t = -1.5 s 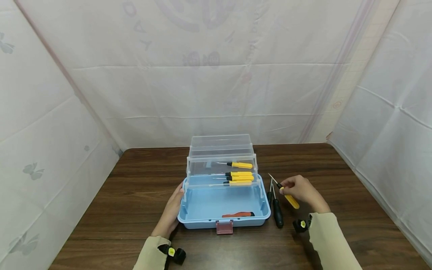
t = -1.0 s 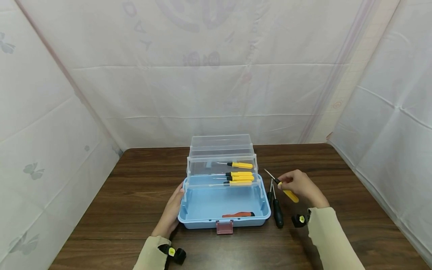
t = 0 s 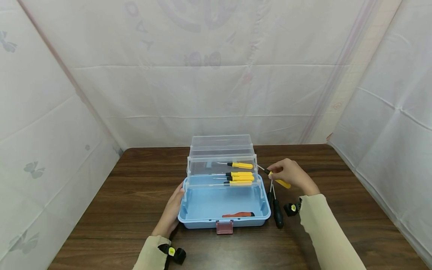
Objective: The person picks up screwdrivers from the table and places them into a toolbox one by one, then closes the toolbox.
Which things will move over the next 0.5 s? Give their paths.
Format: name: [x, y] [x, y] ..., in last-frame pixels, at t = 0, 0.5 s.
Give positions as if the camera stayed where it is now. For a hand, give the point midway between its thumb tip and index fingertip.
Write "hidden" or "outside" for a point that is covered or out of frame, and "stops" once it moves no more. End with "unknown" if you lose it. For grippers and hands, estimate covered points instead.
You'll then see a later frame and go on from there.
yellow-handled screwdriver: [277, 179] [268, 174]

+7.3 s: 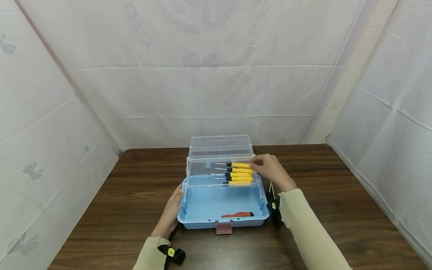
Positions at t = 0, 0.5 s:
right hand: [245, 165] [253, 169]

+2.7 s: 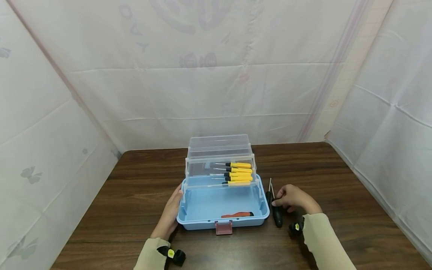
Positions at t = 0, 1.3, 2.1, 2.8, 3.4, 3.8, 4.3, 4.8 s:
dark green-handled screwdriver: [275, 208] [282, 207] [286, 205] [287, 203] [287, 200] [287, 197] [288, 194] [287, 187]
right hand: [272, 204] [277, 204] [279, 202] [280, 200] [281, 196] [282, 195] [282, 192] [280, 185]

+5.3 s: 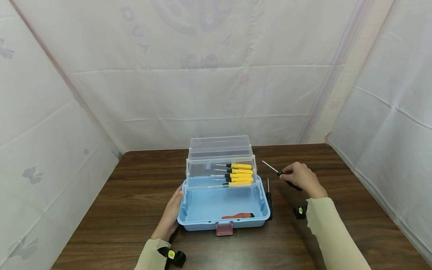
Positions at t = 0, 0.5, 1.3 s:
dark green-handled screwdriver: [284, 178] [281, 171] [271, 161]
right hand: [277, 177] [273, 170] [263, 161]

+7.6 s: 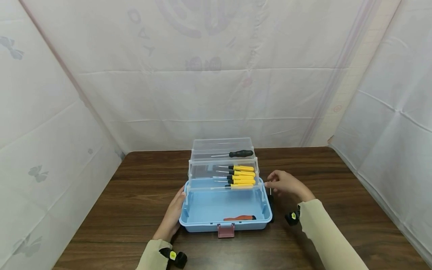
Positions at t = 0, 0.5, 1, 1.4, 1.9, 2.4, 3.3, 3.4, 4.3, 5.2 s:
black-handled screwdriver: [271, 201] [271, 201] [271, 201] [271, 200] [273, 200] [275, 200] [278, 196] [278, 195] [281, 178] [275, 163]
right hand: [262, 183] [266, 193] [267, 200] [267, 201] [269, 200] [270, 201] [272, 197] [273, 196] [275, 180] [269, 164]

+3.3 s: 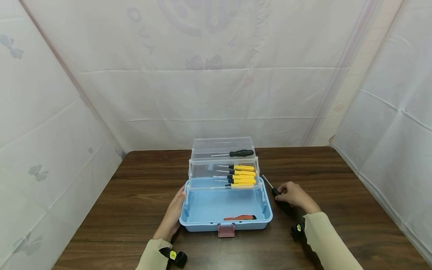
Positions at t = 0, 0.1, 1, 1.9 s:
black-handled screwdriver: [278, 196] [279, 195] [281, 178] [275, 162]
right hand: [273, 197] [273, 196] [276, 180] [270, 164]

